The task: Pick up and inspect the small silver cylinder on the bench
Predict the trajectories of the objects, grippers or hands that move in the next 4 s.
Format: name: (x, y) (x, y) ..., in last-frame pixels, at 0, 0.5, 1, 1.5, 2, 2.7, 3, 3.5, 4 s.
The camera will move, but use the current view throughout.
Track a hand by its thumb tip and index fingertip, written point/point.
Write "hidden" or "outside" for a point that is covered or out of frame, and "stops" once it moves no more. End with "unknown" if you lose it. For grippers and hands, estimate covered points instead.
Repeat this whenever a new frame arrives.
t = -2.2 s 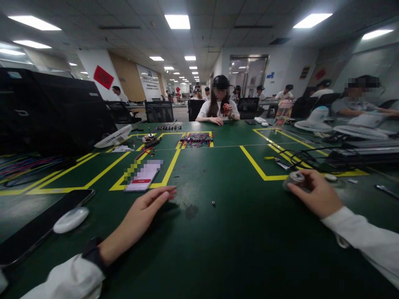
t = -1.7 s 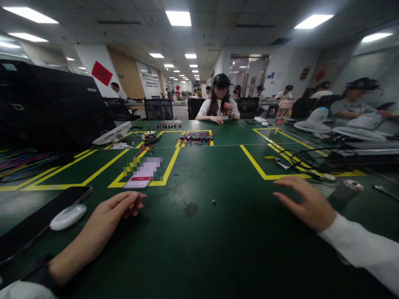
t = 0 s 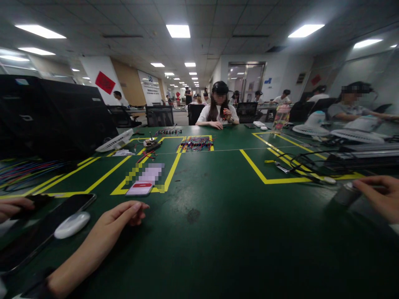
small silver cylinder motor: (344, 195) (344, 195) (344, 195) (344, 192) (232, 203) (233, 204) (231, 203) (253, 192) (351, 197)
tiny metal gear: hidden hidden hidden hidden (233, 197) (225, 203) (221, 205) (216, 209) (216, 209)
left hand: (142, 203)/(147, 207) (142, 203)/(147, 207) (139, 204)/(144, 207) (139, 204)/(143, 206) (138, 203)/(144, 207) (236, 196)/(237, 197) (221, 189)/(224, 190) (212, 204)/(218, 195) (140, 201)/(147, 200)
right hand: (353, 185)/(362, 184) (353, 188)/(357, 185) (352, 188)/(355, 183) (337, 192)/(351, 185) (236, 209)/(235, 197) (231, 213)/(231, 197) (232, 214)/(231, 197) (252, 200)/(256, 187) (342, 197)/(361, 189)

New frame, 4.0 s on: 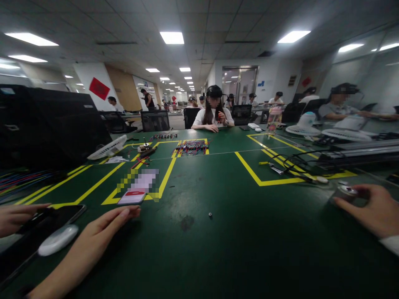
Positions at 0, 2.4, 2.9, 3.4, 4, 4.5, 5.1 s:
small silver cylinder motor: (343, 196) (339, 196) (339, 196) (282, 203) (221, 210) stops
tiny metal gear: (210, 215) hidden hidden hidden (223, 204) hidden hidden
left hand: (132, 211)/(140, 209) (129, 214)/(136, 213) (129, 214)/(135, 213) (132, 210)/(137, 211) (137, 217)/(141, 214) (224, 204)/(227, 202) (210, 195)/(211, 197)

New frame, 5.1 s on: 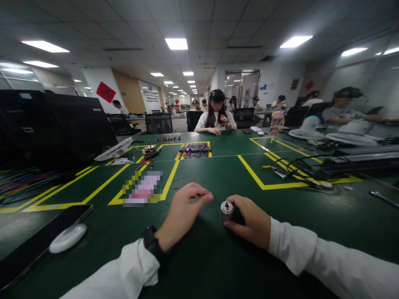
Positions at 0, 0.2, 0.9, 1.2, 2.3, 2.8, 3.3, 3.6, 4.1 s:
small silver cylinder motor: (227, 212) (227, 211) (324, 192) (328, 193) (341, 199) (341, 199) (341, 199) (343, 198) (253, 206)
tiny metal gear: hidden hidden (211, 217) (211, 217) (211, 217) (211, 217) (211, 217) (345, 191) hidden
left hand: (214, 197)/(214, 200) (216, 218)/(214, 218) (157, 210)/(161, 209) (127, 209)/(130, 211) (129, 208)/(132, 211) (129, 209)/(133, 212) (129, 210)/(133, 213) (123, 208)/(129, 205) (126, 205)/(131, 202)
right hand: (228, 224)/(225, 206) (228, 224)/(225, 206) (314, 193)/(325, 187) (309, 203)/(317, 186) (344, 188)/(347, 187) unknown

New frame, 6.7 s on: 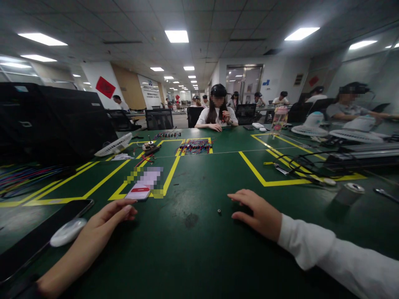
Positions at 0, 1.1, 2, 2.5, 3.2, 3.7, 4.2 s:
small silver cylinder motor: (348, 194) (348, 194) (348, 194) (348, 194) (347, 195) (277, 197) (223, 211)
tiny metal gear: (219, 212) hidden hidden hidden hidden hidden (223, 205)
right hand: (235, 215)/(227, 198) (354, 187)/(361, 184) (355, 186)/(357, 185) unknown

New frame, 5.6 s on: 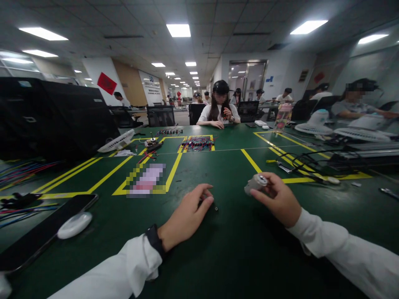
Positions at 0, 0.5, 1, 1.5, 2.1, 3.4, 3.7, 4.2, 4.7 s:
small silver cylinder motor: (256, 185) (344, 194) (344, 196) (344, 196) (344, 196) (344, 196) (344, 196) (343, 195) (231, 202)
left hand: (212, 200)/(214, 188) (128, 196)/(130, 193) (130, 198)/(134, 193) (135, 201)/(138, 202) (136, 203)/(139, 205) (136, 204)/(138, 206) (138, 204)/(139, 205) (138, 203)/(138, 204) (134, 202)/(134, 200)
right hand: (253, 192)/(255, 179) (337, 196)/(348, 187) (225, 218)/(217, 203) (313, 185)/(312, 179) (351, 187)/(357, 186) (350, 188)/(354, 188) (355, 188)/(352, 185) (337, 197)/(353, 188) (231, 210)/(235, 195)

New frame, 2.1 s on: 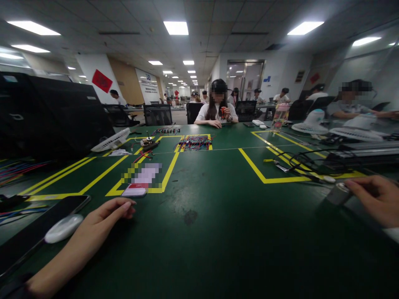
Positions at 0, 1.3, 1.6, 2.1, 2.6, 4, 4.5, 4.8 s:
small silver cylinder motor: (339, 194) (339, 194) (339, 194) (339, 194) (228, 202) (225, 205) (231, 203) (232, 203)
left hand: (131, 204)/(134, 205) (131, 205)/(133, 207) (133, 205)/(134, 206) (132, 204)/(133, 205) (128, 202)/(129, 201) (224, 197)/(226, 198) (215, 208)/(220, 207) (214, 210)/(221, 204)
right hand: (348, 185)/(353, 184) (346, 187)/(350, 186) (351, 187)/(348, 184) (334, 196)/(349, 186) (229, 210)/(232, 194) (219, 219)/(222, 200) (228, 213)/(229, 197) (227, 214)/(227, 199)

